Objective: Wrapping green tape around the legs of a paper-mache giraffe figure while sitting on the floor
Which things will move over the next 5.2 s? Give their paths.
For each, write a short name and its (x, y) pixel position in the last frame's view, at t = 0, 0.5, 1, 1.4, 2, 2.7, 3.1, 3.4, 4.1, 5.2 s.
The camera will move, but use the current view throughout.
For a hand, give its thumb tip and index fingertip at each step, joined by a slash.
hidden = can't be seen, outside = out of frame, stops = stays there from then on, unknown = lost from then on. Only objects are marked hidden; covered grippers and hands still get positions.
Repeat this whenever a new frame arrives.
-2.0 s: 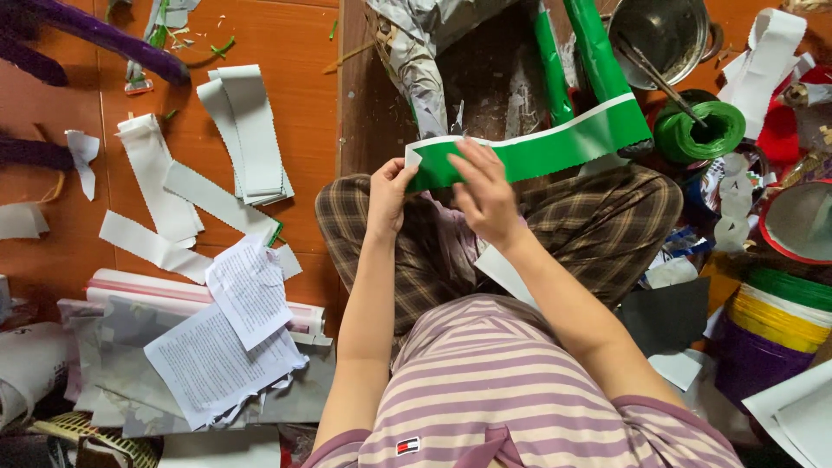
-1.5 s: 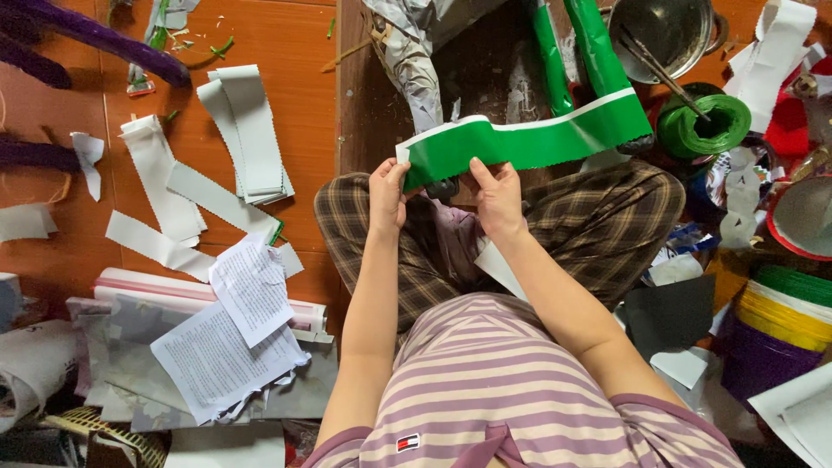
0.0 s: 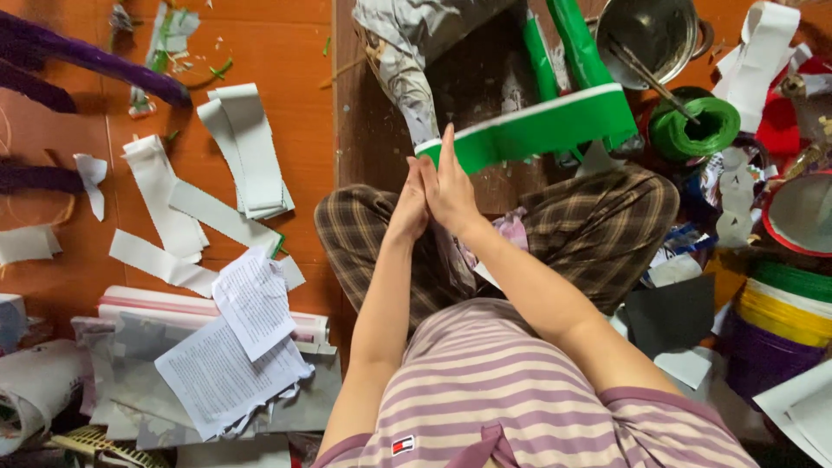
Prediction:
woven paper-mache animal figure with green legs: (435, 20) (423, 31) (416, 33) (427, 24) (427, 28) (447, 13) outside (449, 9) (453, 3) (441, 10)
green paper strip with white backing: (533, 130) (505, 123) (342, 111) (463, 82) (425, 119) (457, 142) (466, 139) (440, 156) (374, 153) (451, 110)
left hand: (422, 165)/(433, 157) (420, 171)/(404, 153) (351, 99)/(305, 72) (455, 146)/(422, 113) (441, 152)/(427, 153) (449, 163)/(426, 161) (439, 144)/(429, 143) (452, 174)/(424, 149) (346, 148)/(286, 138) (421, 141)/(419, 139)
right hand: (422, 162)/(448, 131) (407, 165)/(414, 157) (402, 184)/(423, 122) (438, 143)/(455, 134) (480, 150)/(453, 151) (562, 147)/(551, 146) (412, 155)/(425, 140) (398, 151)/(407, 145) (391, 138)/(402, 129) (465, 101)/(467, 98)

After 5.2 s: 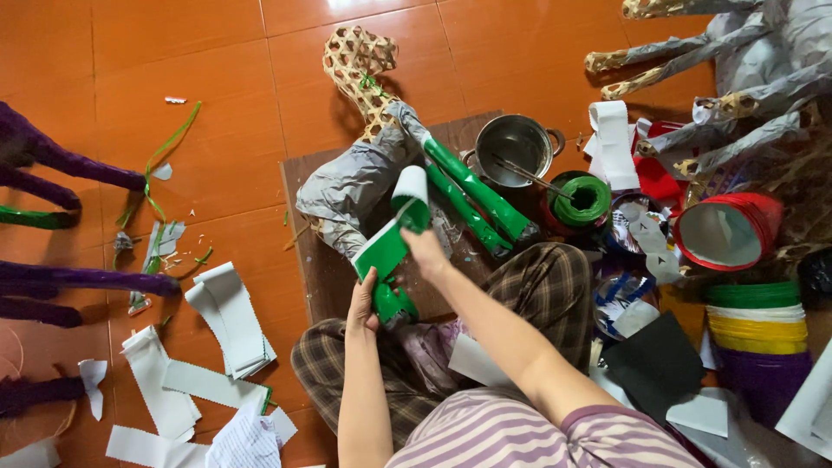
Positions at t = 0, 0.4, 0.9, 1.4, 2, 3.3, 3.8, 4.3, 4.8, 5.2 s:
green paper strip with white backing: (393, 237) (432, 217) (396, 241) (357, 278) (361, 232) (354, 271) (362, 277) (355, 266) (347, 263) (352, 260)
left hand: (375, 267)/(374, 266) (386, 267)/(378, 269) (386, 268)/(353, 264) (353, 272)/(301, 272) (344, 245)/(312, 237) (380, 256)/(374, 267) (296, 264)/(323, 263) (313, 232)/(293, 235) (305, 240)/(288, 217) (308, 227)/(309, 208)
right hand: (401, 227)/(402, 224) (488, 169)/(489, 169) (372, 272)/(373, 260) (353, 252)/(355, 266) (372, 235)/(376, 237) (316, 275)/(351, 257) (335, 260)/(345, 251) (358, 314)/(361, 272) (358, 307)/(361, 270) (359, 304)/(362, 268)

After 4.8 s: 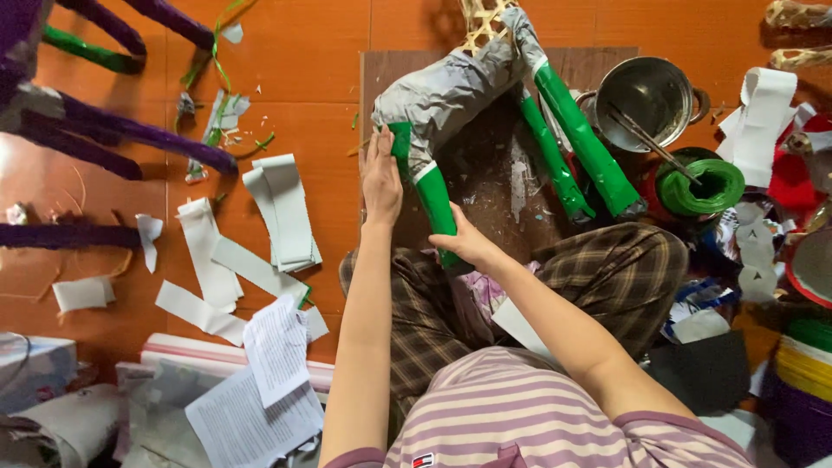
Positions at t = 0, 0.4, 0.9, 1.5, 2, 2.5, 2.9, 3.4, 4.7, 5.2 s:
woven paper-mache animal figure with green legs: (449, 94) (453, 94) (431, 75) (296, 85) (283, 97) (282, 107) stops
green paper strip with white backing: (432, 192) (435, 190) (429, 157) (375, 203) (366, 219) (387, 218) stops
green paper strip with white backing: hidden hidden hidden hidden hidden (559, 367) (546, 364) (532, 285) (536, 319) (561, 332)
left hand: (394, 156)/(385, 126) (398, 142)/(405, 122) (410, 212)/(376, 195) (357, 278)/(297, 247) (313, 279)/(288, 259) (354, 308)/(361, 312) (508, 333)/(508, 296) (433, 233)/(427, 250) (576, 353)/(590, 328) (577, 335)/(575, 331)
right hand: (428, 240)/(439, 202) (430, 238)/(441, 201) (421, 214)/(429, 175) (393, 274)/(396, 207) (410, 253)/(406, 204) (567, 282)/(567, 284) (521, 331)/(518, 315) (563, 323)/(569, 315) (585, 343)/(582, 344) (600, 349)/(599, 345)

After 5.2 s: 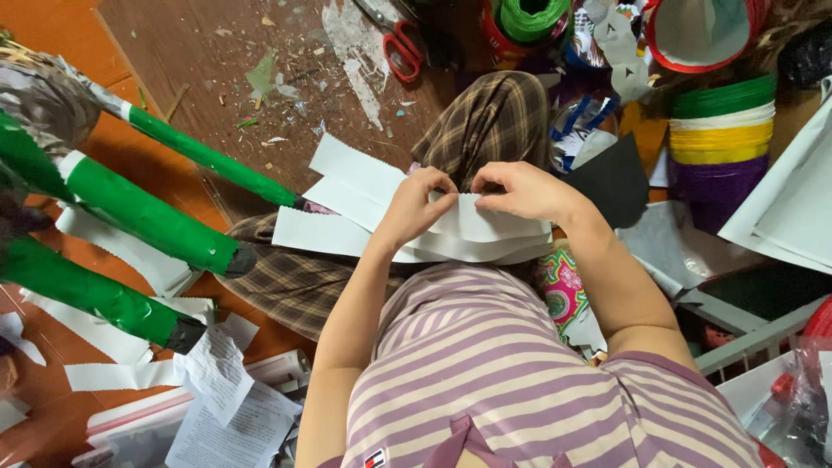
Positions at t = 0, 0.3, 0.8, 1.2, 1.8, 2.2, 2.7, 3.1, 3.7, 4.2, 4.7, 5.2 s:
green paper strip with white backing: (435, 208) (443, 206) (459, 199) (466, 190) (398, 198) (390, 200) (305, 130) (281, 39) (290, 90) (311, 90) (296, 89) (292, 94)
white-backed paper strip: hidden hidden hidden hidden hidden (379, 161) (275, 18) outside (240, 45) (276, 57) (234, 75) (223, 55)
thin glue brush stick: outside outside outside outside outside outside outside outside outside outside (275, 41) (320, 131)
left hand: (456, 202)/(453, 199) (468, 209)/(464, 193) (468, 191)/(465, 183) (428, 187)/(428, 185) (372, 155)/(391, 162) (378, 158)/(362, 138) (303, 132)/(273, 96) (317, 121)/(300, 106) (322, 141)/(306, 129) (318, 141)/(312, 136) (336, 142)/(318, 133) (331, 147)/(333, 144)
right hand: (479, 205)/(478, 201) (477, 196)/(475, 200) (474, 173)/(464, 186) (474, 136)/(481, 156) (360, 350)/(354, 355) (335, 351)/(338, 354) (297, 129)/(291, 105) outside outside (476, 3)/outside (328, 50)/(311, 47) (385, 152)/(352, 133)

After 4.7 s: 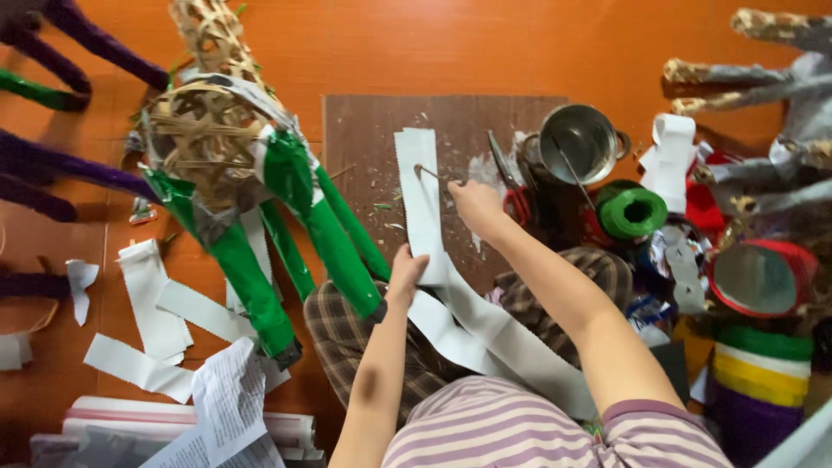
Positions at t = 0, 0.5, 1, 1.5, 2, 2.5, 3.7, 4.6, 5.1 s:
green paper strip with white backing: (424, 208) (415, 209) (424, 209) (425, 216) (421, 222) (428, 219) (436, 224) (445, 227) (260, 391)
thin glue brush stick: (439, 178) (429, 244) (450, 279) (448, 305) (445, 223) (448, 170) (474, 203) (557, 198) hidden
left hand: (430, 256)/(418, 243) (420, 257)/(420, 255) (416, 249)/(417, 248) (419, 254)/(421, 252) (428, 268)/(422, 268) (427, 271)/(421, 271) (435, 269)/(430, 265) (448, 242)/(433, 215) (181, 402)/(185, 391)
right hand: (462, 195)/(450, 188) (467, 280)/(448, 255) (486, 320)/(471, 301) (483, 338)/(471, 318) (477, 254)/(461, 235) (467, 207)/(456, 186) (478, 214)/(474, 203) (449, 257)/(454, 246) (403, 410)/(404, 409)

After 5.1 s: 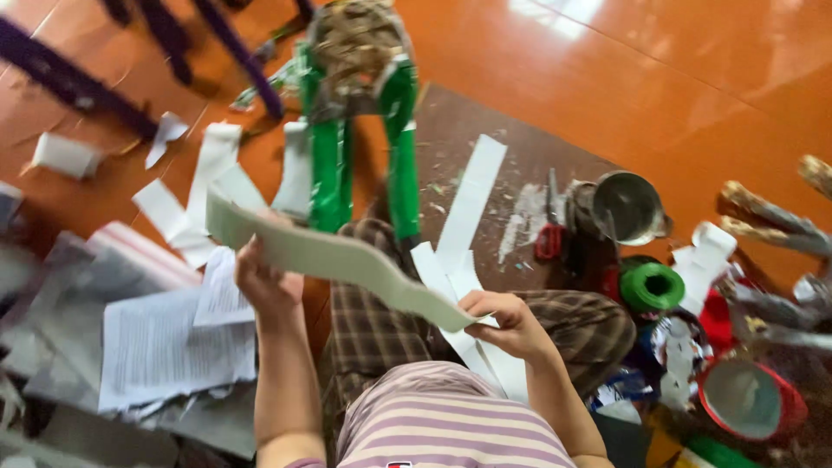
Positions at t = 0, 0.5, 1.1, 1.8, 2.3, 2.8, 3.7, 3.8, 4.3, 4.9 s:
woven paper-mache animal figure with green legs: (355, 55) (355, 55) (355, 55) (355, 55) (355, 55) (421, 37) (414, 61) (413, 63) (421, 60) (424, 60)
green paper strip with white backing: (403, 175) (403, 175) (403, 175) (403, 175) (403, 175) (451, 148) (444, 182) (444, 184) (447, 190) (448, 192)
green paper strip with white backing: (338, 260) (395, 173) (407, 114) (419, 103) (389, 71) (377, 73) (373, 99) (373, 100) (383, 100) (385, 100)
left hand: (260, 242)/(263, 237) (352, 219)/(349, 198) (341, 115)/(339, 115) (397, 99)/(395, 97) (387, 94)/(382, 79) (359, 60)/(365, 67) (355, 64)/(351, 56) (354, 64)/(346, 56) (366, 83)/(371, 63) (366, 84)/(373, 64)
right hand: (459, 331)/(462, 329) (418, 151)/(421, 152) (459, 86)/(456, 71) (438, 96)/(434, 90) (384, 59)/(394, 71) (386, 102)/(403, 68) (393, 95)/(386, 113) (393, 95)/(387, 113) (401, 95)/(395, 111) (403, 96)/(395, 111)

